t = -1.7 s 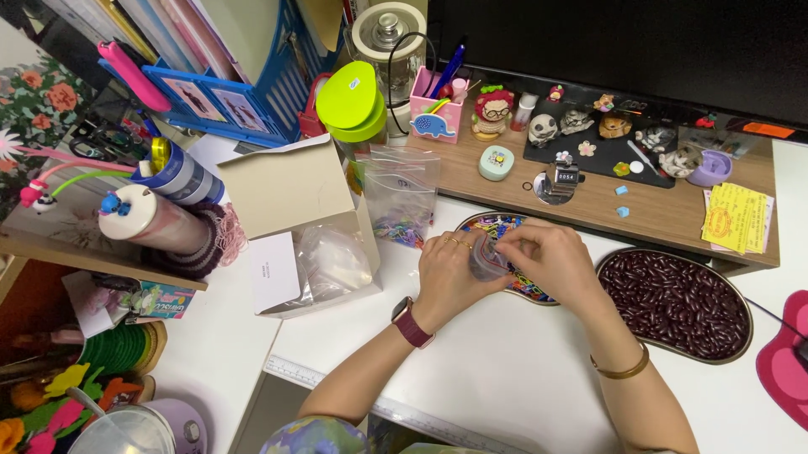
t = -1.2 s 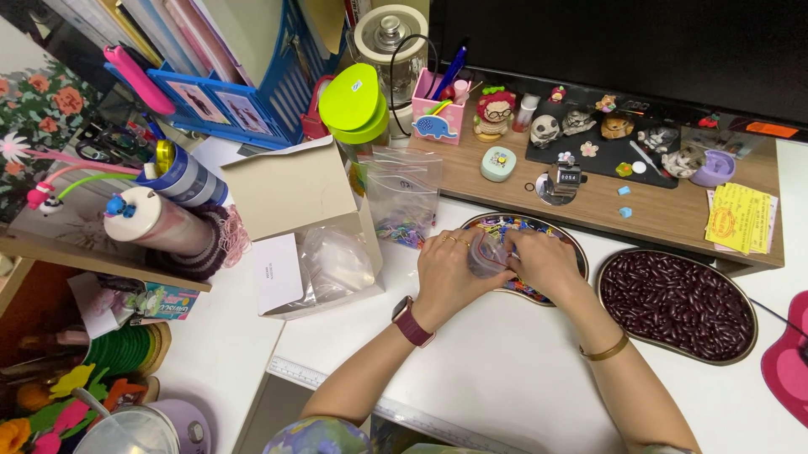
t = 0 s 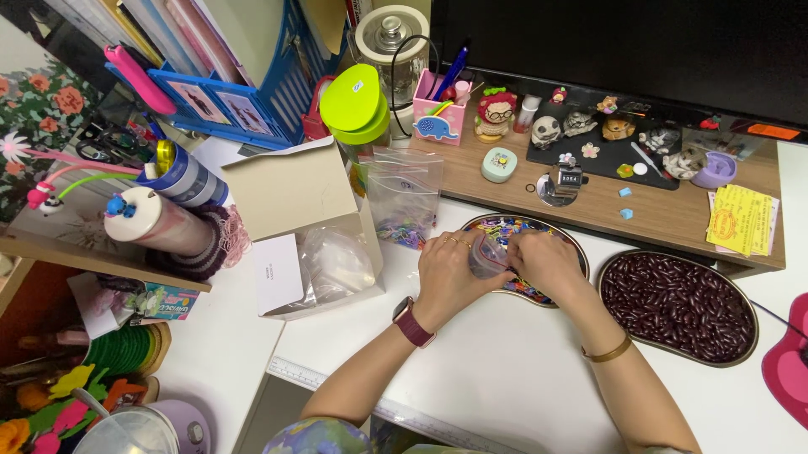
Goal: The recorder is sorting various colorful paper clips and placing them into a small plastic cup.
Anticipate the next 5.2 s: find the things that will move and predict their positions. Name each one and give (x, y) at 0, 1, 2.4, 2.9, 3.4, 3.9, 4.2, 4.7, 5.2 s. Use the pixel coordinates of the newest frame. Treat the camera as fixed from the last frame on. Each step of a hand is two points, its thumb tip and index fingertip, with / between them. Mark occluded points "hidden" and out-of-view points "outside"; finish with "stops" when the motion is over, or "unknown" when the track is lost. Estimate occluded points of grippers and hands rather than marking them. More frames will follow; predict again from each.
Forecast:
right hand: (519, 262)/(519, 266) (521, 249)/(514, 244) (528, 263)/(531, 268) (510, 249)/(508, 252) (516, 264)/(519, 266) (500, 255)/(500, 253) (507, 272)/(501, 241) (512, 261)/(515, 265) (509, 255)/(507, 245)

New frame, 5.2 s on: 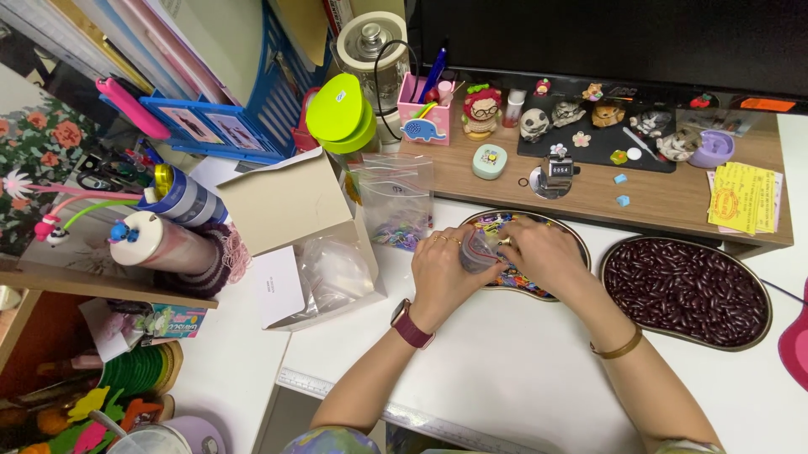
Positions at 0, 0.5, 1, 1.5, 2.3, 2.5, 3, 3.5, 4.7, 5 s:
right hand: (509, 248)/(506, 238) (503, 267)/(502, 238) (510, 246)/(512, 248) (504, 256)/(492, 239) (503, 241)/(502, 240) (509, 244)/(507, 241) (501, 257)/(499, 254) (518, 258)/(521, 258) (511, 268)/(510, 253) (514, 258)/(523, 263)

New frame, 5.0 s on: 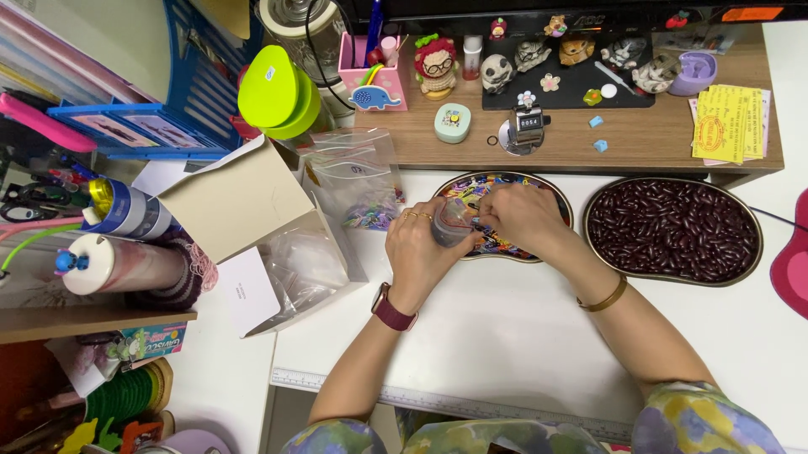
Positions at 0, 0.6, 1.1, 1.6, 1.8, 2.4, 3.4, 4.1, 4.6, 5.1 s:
right hand: (488, 222)/(498, 226) (482, 230)/(475, 205) (478, 203)/(479, 206) (480, 229)/(478, 210) (484, 219)/(490, 221) (467, 220)/(470, 219) (474, 206)/(471, 203) (509, 217)/(509, 219) (493, 217)/(503, 197) (506, 216)/(510, 208)

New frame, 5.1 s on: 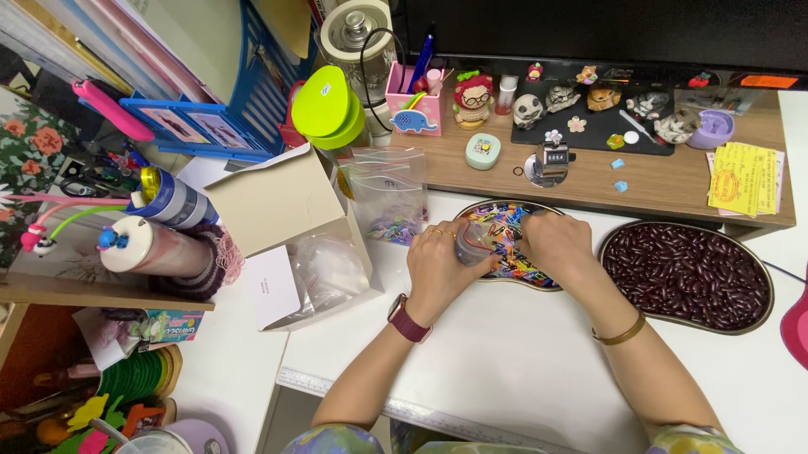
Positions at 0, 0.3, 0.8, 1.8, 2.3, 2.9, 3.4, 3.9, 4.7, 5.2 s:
right hand: (528, 246)/(532, 238) (530, 248)/(534, 242) (501, 240)/(501, 239) (529, 253)/(544, 248) (522, 238)/(521, 237) (508, 241)/(511, 225) (508, 244)/(511, 247) (497, 236)/(493, 234) (508, 249)/(511, 250) (493, 239)/(493, 237)

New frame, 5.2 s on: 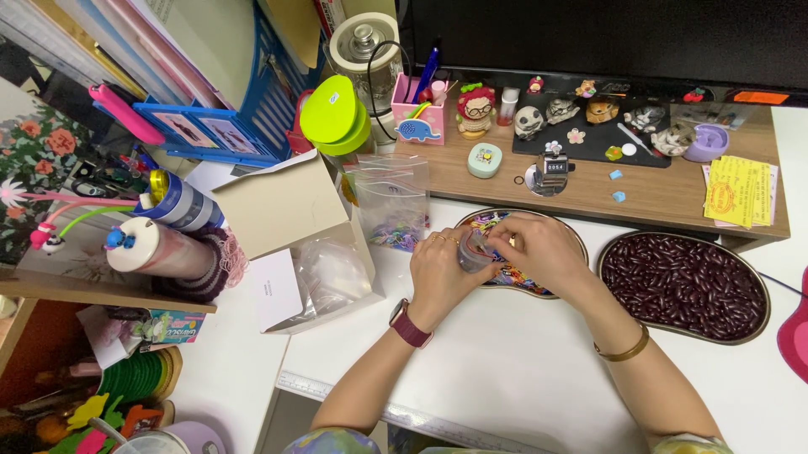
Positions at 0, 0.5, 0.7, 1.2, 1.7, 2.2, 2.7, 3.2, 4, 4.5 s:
right hand: (499, 245)/(499, 244) (507, 261)/(506, 260) (511, 250)/(509, 252) (509, 246)/(520, 240) (537, 266)/(550, 257) (530, 248)/(531, 252) (517, 248)/(521, 235) (511, 252)/(518, 256) (504, 260)/(504, 237) (515, 243)/(516, 245)

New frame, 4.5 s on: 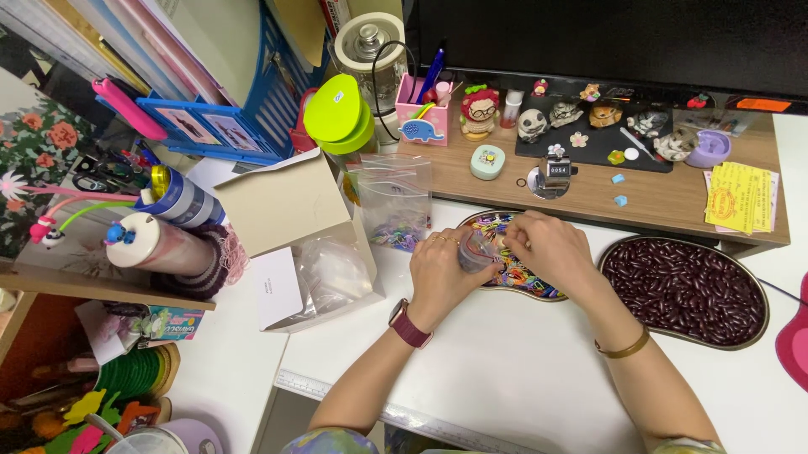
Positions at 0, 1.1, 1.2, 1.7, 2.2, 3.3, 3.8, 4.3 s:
right hand: (517, 244)/(518, 246) (506, 261)/(507, 253) (513, 257)/(511, 259) (497, 244)/(495, 239) (501, 261)/(503, 246) (501, 262)/(495, 249) (498, 264)/(493, 240) (503, 235)/(501, 231)

